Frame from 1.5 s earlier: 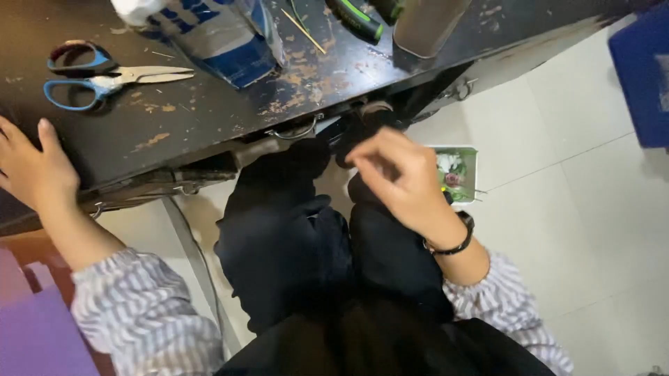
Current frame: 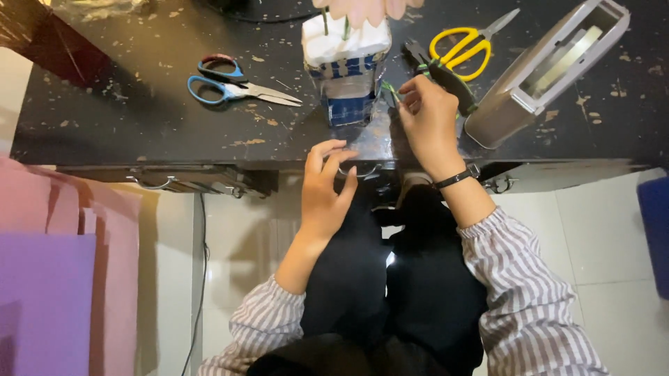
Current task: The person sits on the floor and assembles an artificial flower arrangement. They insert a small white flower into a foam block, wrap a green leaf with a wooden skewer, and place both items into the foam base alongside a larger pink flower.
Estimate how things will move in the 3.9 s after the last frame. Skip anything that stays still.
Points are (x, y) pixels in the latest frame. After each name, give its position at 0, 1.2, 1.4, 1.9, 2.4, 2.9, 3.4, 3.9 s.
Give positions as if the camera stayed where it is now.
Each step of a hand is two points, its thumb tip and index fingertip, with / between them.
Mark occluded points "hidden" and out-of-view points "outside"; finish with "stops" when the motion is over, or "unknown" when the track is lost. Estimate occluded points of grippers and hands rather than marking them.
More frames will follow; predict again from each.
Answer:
long thin wooden skewer: hidden (436, 106) (430, 104) (426, 142) (409, 143) (390, 142) hidden hidden
left hand: (352, 167)/(354, 156) (431, 128)/(438, 118) (421, 118)/(426, 93) (418, 132)/(423, 134) (398, 135)/(400, 136) (383, 137)/(384, 135) (399, 133)/(400, 139) (502, 158)/(492, 156)
right hand: (403, 102)/(403, 92) (430, 95)/(427, 93) (437, 99)/(439, 97) (414, 130)/(423, 126) (408, 138)/(412, 131) (389, 142)/(396, 134) (400, 143)/(406, 134) (518, 166)/(506, 151)

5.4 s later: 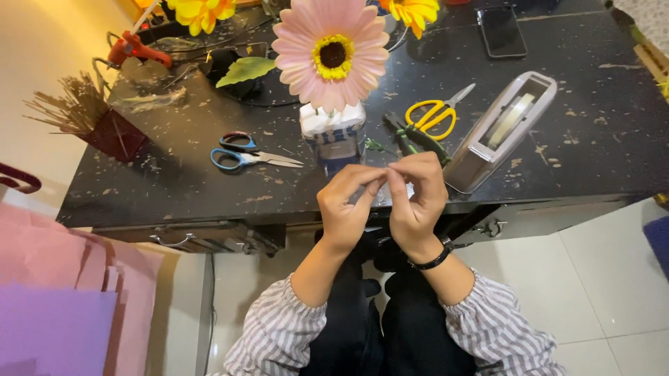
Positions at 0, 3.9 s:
left hand: (382, 175)/(388, 170) (346, 178)/(367, 179)
right hand: (395, 166)/(393, 162) (438, 209)/(429, 196)

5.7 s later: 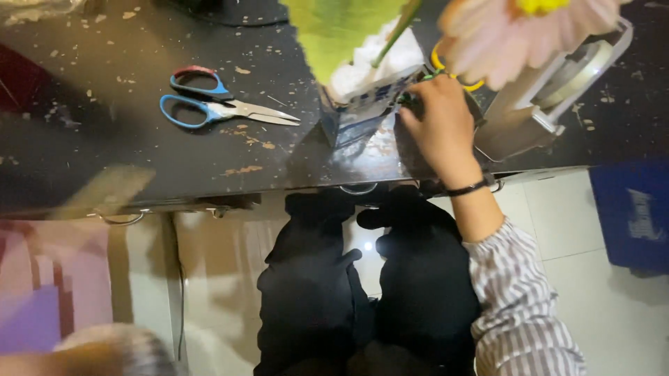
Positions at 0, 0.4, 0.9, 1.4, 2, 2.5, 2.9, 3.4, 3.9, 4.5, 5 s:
green sprig with small white buds: (410, 99) (537, 90) (587, 147) (582, 147) (549, 127) (530, 122) (556, 118) (561, 121) (551, 118) (550, 126) (529, 124)
long thin wooden skewer: hidden (457, 228) (526, 220) (516, 211) (508, 200) (498, 191) (500, 191) (496, 196) (492, 200) (501, 199) (493, 206)
right hand: (409, 108)/(412, 93) (516, 112)/(517, 114) (575, 162)/(576, 168) (570, 163)/(564, 164) (582, 127)/(557, 127) (565, 145)/(555, 172) (551, 148)/(531, 156) (534, 149)/(530, 160) (550, 146)/(556, 173) (552, 140)/(546, 168) (555, 180)/(540, 201)

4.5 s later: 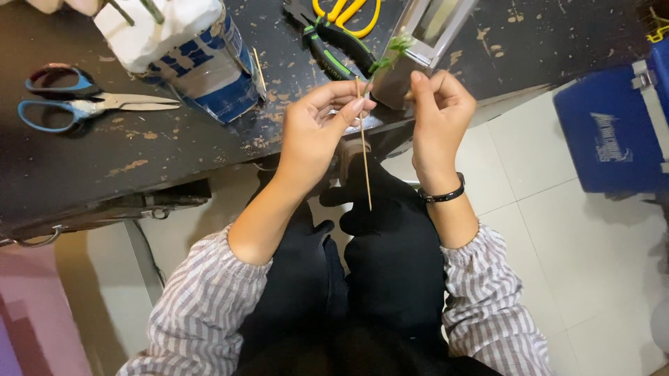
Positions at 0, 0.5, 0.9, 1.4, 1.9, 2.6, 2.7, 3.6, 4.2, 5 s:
green sprig with small white buds: (391, 55) (370, 58) (398, 82) (396, 81) (414, 108) (416, 104) (419, 102) (435, 115) (434, 113) (447, 107)
long thin wooden skewer: (364, 146) (358, 155) (357, 159) (355, 157) (362, 180) (372, 142) (373, 139) (358, 145) (374, 139) (380, 143)
left hand: (362, 103)/(368, 86) (366, 107)/(368, 92) (376, 128)/(381, 116) (376, 131)/(383, 127) (385, 156)/(392, 153) (387, 140)/(391, 133) (384, 137)/(389, 129) (379, 135)/(384, 137) (375, 139)/(381, 145) (383, 146)/(390, 157)
right hand: (417, 72)/(419, 104) (396, 114)/(397, 140) (392, 112)/(397, 135) (389, 110)/(393, 94) (398, 134)/(384, 139) (390, 123)/(391, 117) (390, 123)/(393, 114) (392, 130)/(388, 115) (392, 130)/(391, 124) (393, 137)/(394, 134)

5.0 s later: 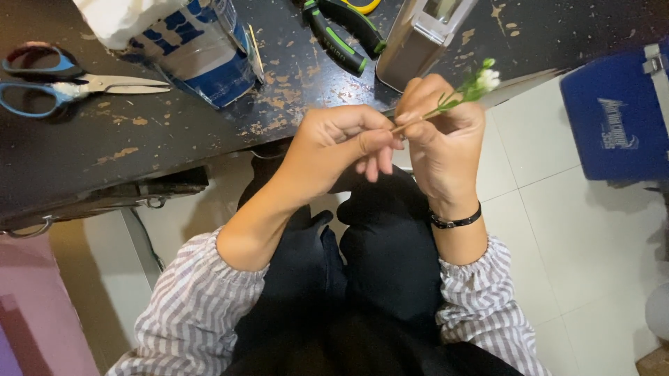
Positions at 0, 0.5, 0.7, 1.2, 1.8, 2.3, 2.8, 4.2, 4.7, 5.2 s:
green sprig with small white buds: (465, 92) (472, 117) (477, 128) (397, 19) (375, 15) (378, 22) (399, 23) (375, 30) (408, 30) (431, 58)
long thin wooden skewer: (389, 133) (390, 133) (391, 143) (349, 88) (347, 78) (347, 85) (354, 86) (340, 91) (359, 101) (369, 108)
left hand: (392, 136)/(399, 148) (391, 135)/(393, 141) (393, 140)/(397, 157) (347, 88)/(363, 91) (344, 81)/(354, 84) (345, 87)/(351, 93) (352, 89)/(357, 93) (338, 94)/(346, 98) (356, 103)/(363, 108) (368, 112)/(360, 122)
right hand: (404, 126)/(405, 122) (408, 132)/(411, 126) (410, 143)/(419, 135) (461, 21)/(439, 31) (415, 72)/(419, 95) (418, 71)/(420, 101) (416, 79)/(419, 120) (423, 50)/(426, 82) (392, 109)/(396, 130) (383, 96)/(389, 112)

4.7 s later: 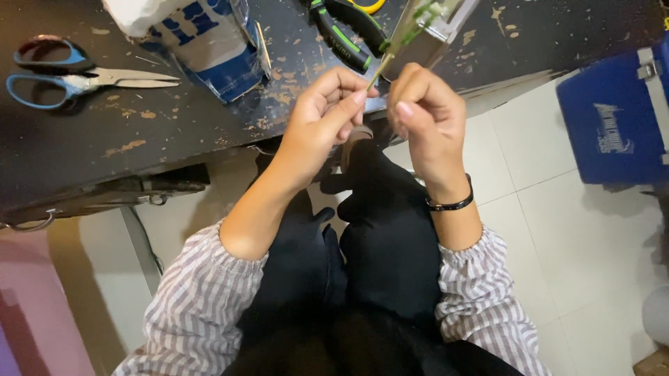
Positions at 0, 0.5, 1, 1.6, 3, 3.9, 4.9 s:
green sprig with small white buds: (416, 23) (438, 49) (434, 69) (446, 55) (514, 51) (504, 49) (325, 93)
long thin wooden skewer: (367, 92) (377, 98) (377, 106) (384, 106) (398, 106) (391, 113) (300, 143)
left hand: (364, 93)/(370, 99) (376, 101)/(368, 112) (374, 98)/(365, 122) (382, 109)/(386, 122) (391, 117)/(389, 118) (380, 119)/(382, 140) (310, 138)/(303, 131)
right hand: (400, 98)/(403, 119) (390, 87)/(395, 104) (390, 101)/(384, 76) (391, 101)/(387, 92) (415, 91)/(418, 101) (400, 109)/(394, 105) (260, 146)/(295, 139)

